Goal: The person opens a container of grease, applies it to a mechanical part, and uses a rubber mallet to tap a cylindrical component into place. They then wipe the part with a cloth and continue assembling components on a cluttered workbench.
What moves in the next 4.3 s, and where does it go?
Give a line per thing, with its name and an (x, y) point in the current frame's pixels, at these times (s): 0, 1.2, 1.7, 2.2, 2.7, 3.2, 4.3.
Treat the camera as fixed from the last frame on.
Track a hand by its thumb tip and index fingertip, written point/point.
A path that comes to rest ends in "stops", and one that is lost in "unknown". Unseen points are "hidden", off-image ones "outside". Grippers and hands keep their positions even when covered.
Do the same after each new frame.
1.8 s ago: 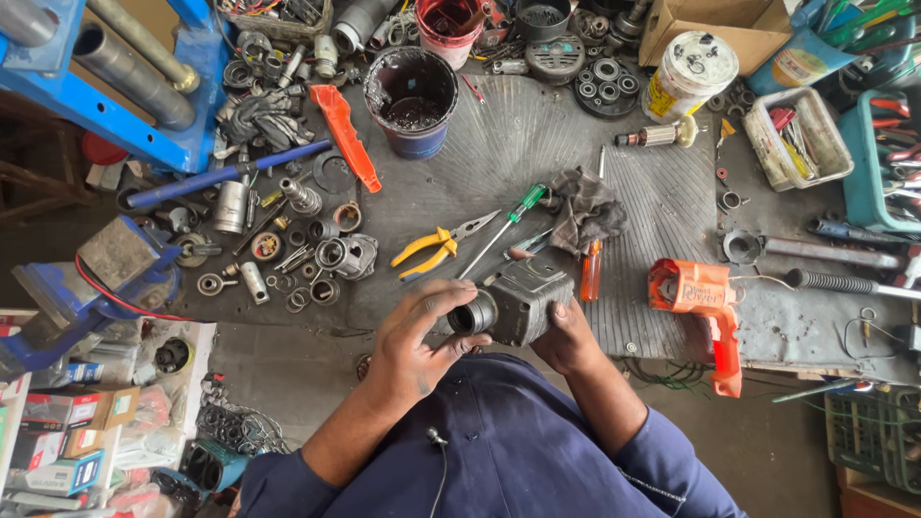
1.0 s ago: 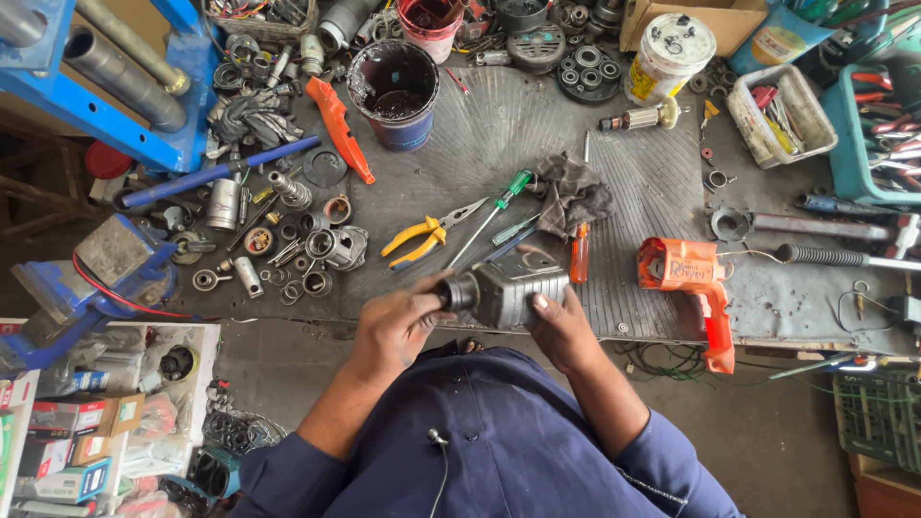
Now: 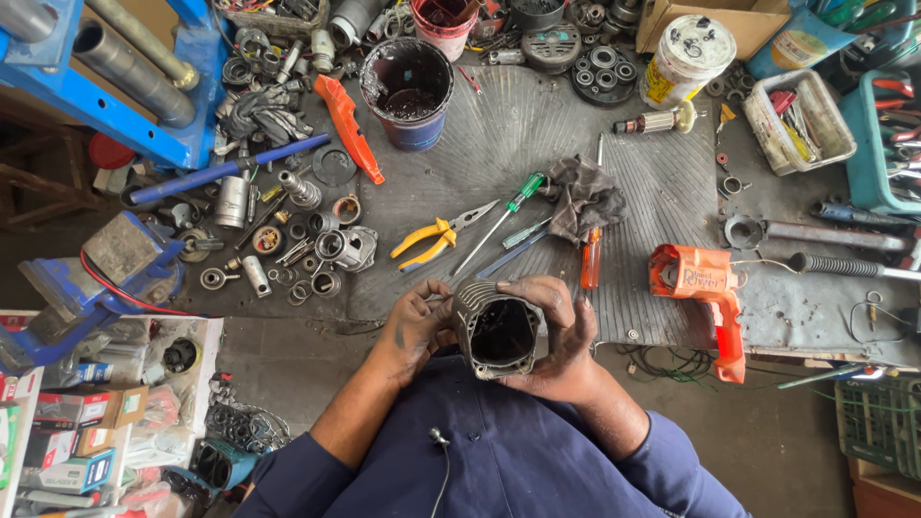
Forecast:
dark gray metal gear housing: (497, 328) (418, 157) (409, 160) stops
dirty gray cloth rag: (583, 197) (608, 189) (519, 218) (505, 147) (479, 161) stops
white and yellow grease tub: (681, 69) (681, 69) (681, 69) (681, 69) (677, 68) (658, 91) (474, 296)
round white tub lid: (699, 43) (699, 43) (699, 43) (699, 43) (690, 41) (678, 70) (473, 289)
small dark rings and clips: hidden hidden hidden hidden hidden (681, 81) (477, 303)
left hand: (454, 299)/(452, 294) (428, 187)/(385, 133) (515, 232)/(510, 195) (511, 194)/(519, 151) (426, 313)/(431, 294) (435, 318)/(437, 292) (484, 331)/(455, 255)
right hand: (485, 374)/(584, 302) (651, 158)/(643, 168) (579, 184)/(489, 193) (664, 101)/(702, 77) (645, 68)/outside (649, 106)/(728, 5) (480, 336)/(479, 246)

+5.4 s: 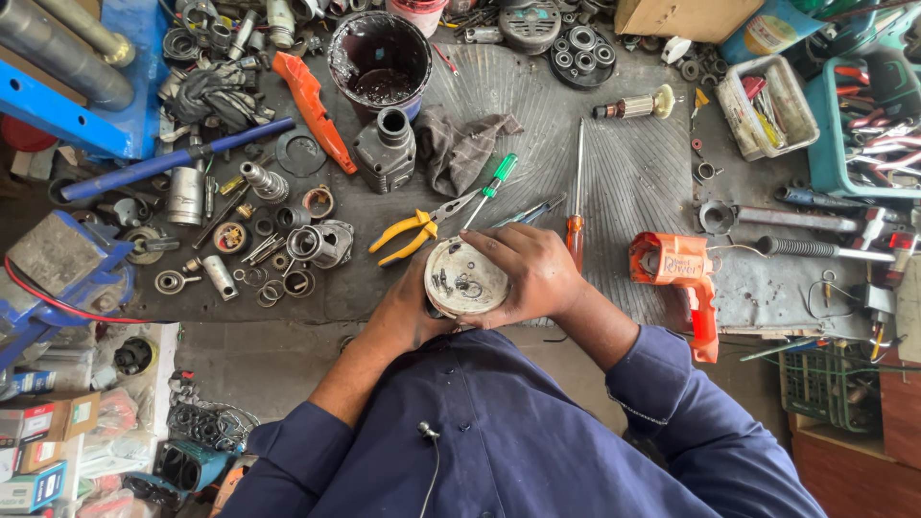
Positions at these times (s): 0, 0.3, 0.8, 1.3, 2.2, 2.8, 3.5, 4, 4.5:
small dark rings and clips: (466, 286) (465, 297) (460, 300) (460, 306) hidden hidden hidden hidden hidden
left hand: (465, 323)/(438, 241) (466, 349)/(432, 236) (476, 357)/(455, 234) (475, 339)/(480, 244) (502, 313)/(500, 262) (490, 317)/(497, 262) (491, 304)/(490, 250) (486, 314)/(493, 247) (482, 313)/(495, 241)
right hand: (464, 324)/(467, 234) (461, 331)/(466, 238) (461, 342)/(472, 245) (452, 343)/(472, 249) (448, 312)/(460, 261) (449, 315)/(475, 257) (440, 322)/(472, 255) (445, 332)/(475, 256) (451, 334)/(472, 251)

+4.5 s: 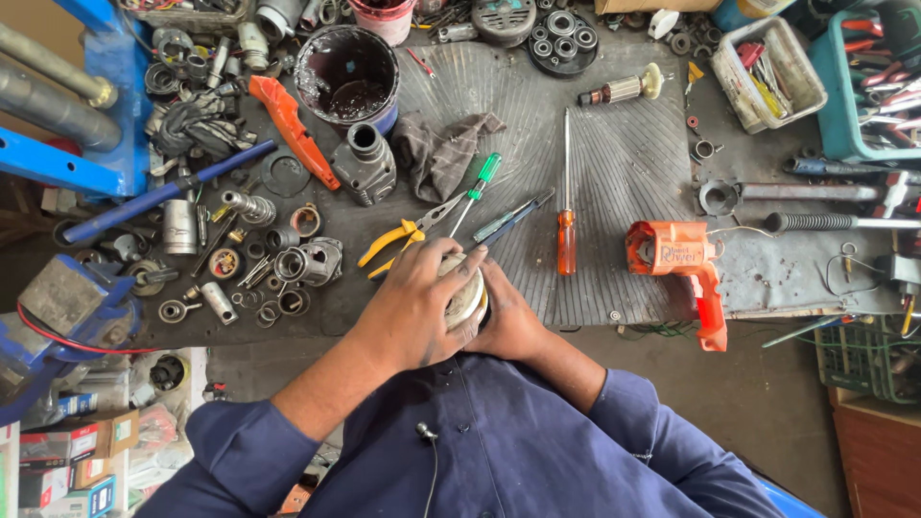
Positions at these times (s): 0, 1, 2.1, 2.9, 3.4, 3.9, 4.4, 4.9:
white and yellow grease tub: (465, 299) (458, 293) (452, 295) (456, 300) (457, 301) (445, 296) (478, 288) (476, 285)
round white tub lid: (455, 291) (456, 290) (455, 293) (452, 297) (450, 294) (396, 260) (396, 220) (479, 172)
round gray vented cover with teal label: (502, 17) (502, 17) (527, 95) (535, 95) (526, 99) stops
round black cup holding gaskets: hidden hidden (525, 105) (531, 153) stops
left hand: (474, 319)/(481, 246) (481, 316)/(478, 243) (480, 331)/(485, 251) (479, 329)/(484, 254) (479, 324)/(482, 247) (396, 252)/(425, 207) (341, 184)/(415, 162) (487, 145)/(514, 151)
right hand: (451, 339)/(464, 254) (497, 58)/outside (502, 121)/(560, 48) (507, 120)/(549, 47) (469, 346)/(463, 256) (447, 350)/(447, 253) (467, 343)/(491, 247) (496, 242)/(547, 106)

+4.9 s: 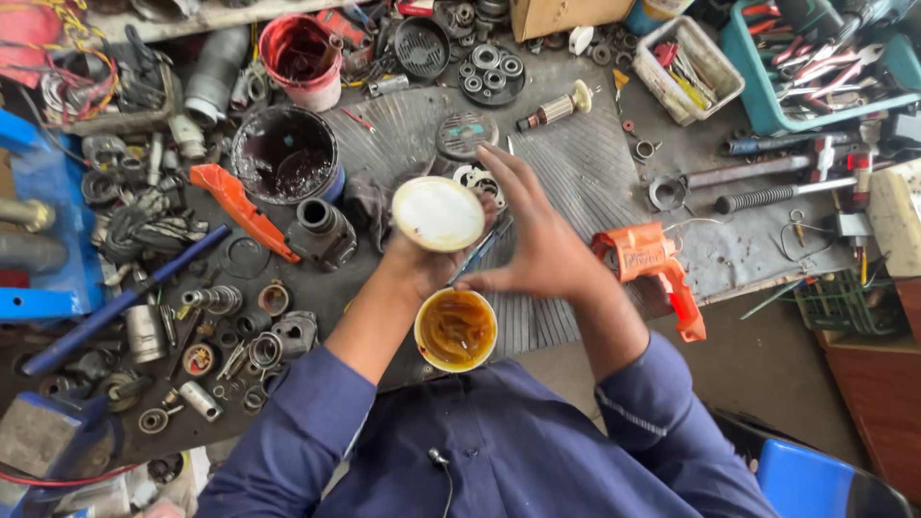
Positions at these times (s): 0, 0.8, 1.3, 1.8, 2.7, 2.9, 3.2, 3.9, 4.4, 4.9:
round white tub lid: (437, 213) (568, 202) (585, 243) (585, 270) (565, 285) stops
left hand: (440, 185)/(466, 186) (487, 185)/(501, 202) (482, 111)/(520, 145) (470, 126)/(488, 118) (430, 201)/(430, 197) (426, 193)/(423, 190) (424, 197)/(427, 183) (447, 213)/(445, 202) (459, 218)/(452, 211) (478, 172)/(472, 168)
right hand: (466, 284)/(486, 149) (606, 187)/(559, 143) (642, 238)/(576, 182) (623, 276)/(582, 206) (579, 293)/(576, 227) (580, 291)/(574, 224) stops

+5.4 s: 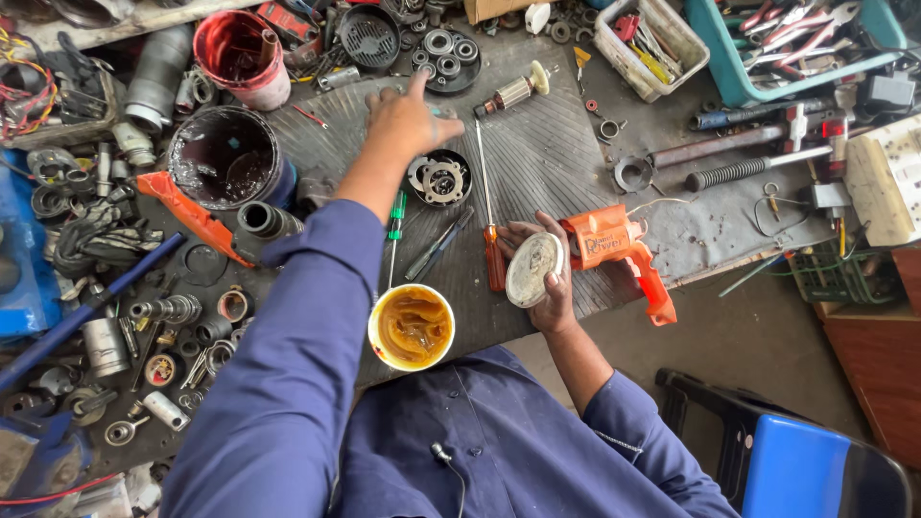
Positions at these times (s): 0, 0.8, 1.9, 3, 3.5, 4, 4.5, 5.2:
dirty gray cloth rag: (319, 196) (319, 196) (319, 196) (414, 241) (282, 394) (304, 499) (264, 483) (226, 503)
round white tub lid: (534, 269) (543, 272) (494, 208) (395, 241) stops
round gray vented cover with teal label: (429, 121) (441, 168) (399, 102) stops
left hand: (472, 131)/(428, 63) (475, 192)/(460, 141) (332, 133)/(350, 77) (260, 330)/(180, 327) (278, 400)/(195, 359) outside/(235, 475) (155, 457)/(178, 431) outside/(152, 498)
right hand: (547, 271)/(540, 203) (575, 267)/(538, 207) (519, 176)/(521, 142) (413, 268)/(410, 240) (265, 484)/(269, 451) (366, 437)/(289, 431) outside outside/(246, 473)

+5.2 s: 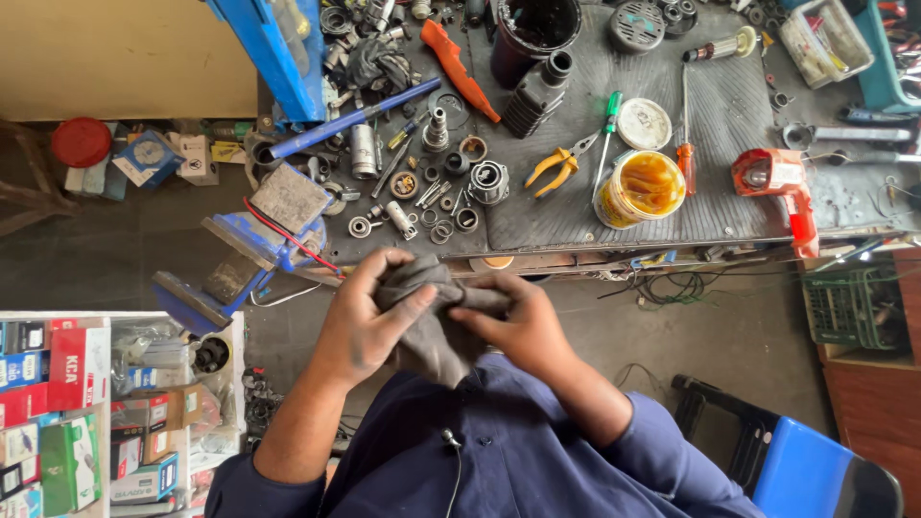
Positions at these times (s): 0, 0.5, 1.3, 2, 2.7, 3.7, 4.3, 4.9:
dirty gray cloth rag: (435, 314) (423, 321) (506, 307) (470, 342) (528, 333) (537, 334) (821, 173) (755, 114)
orange power drill housing: (773, 184) (773, 184) (773, 184) (773, 184) (773, 184) (773, 184) (764, 180) (756, 175)
left hand: (430, 297)/(419, 271) (397, 308)/(407, 267) (494, 277)/(496, 250) (496, 347)/(471, 302) (527, 349)/(520, 306) (504, 286)/(566, 296) (593, 243)/(633, 195) (500, 277)/(505, 262)
right hand: (456, 320)/(466, 287) (493, 337)/(521, 281) (557, 276)/(493, 254) (549, 288)/(439, 318) (580, 289)/(512, 278) (545, 314)/(575, 289) (879, 172)/(916, 139) (730, 234)/(763, 161)

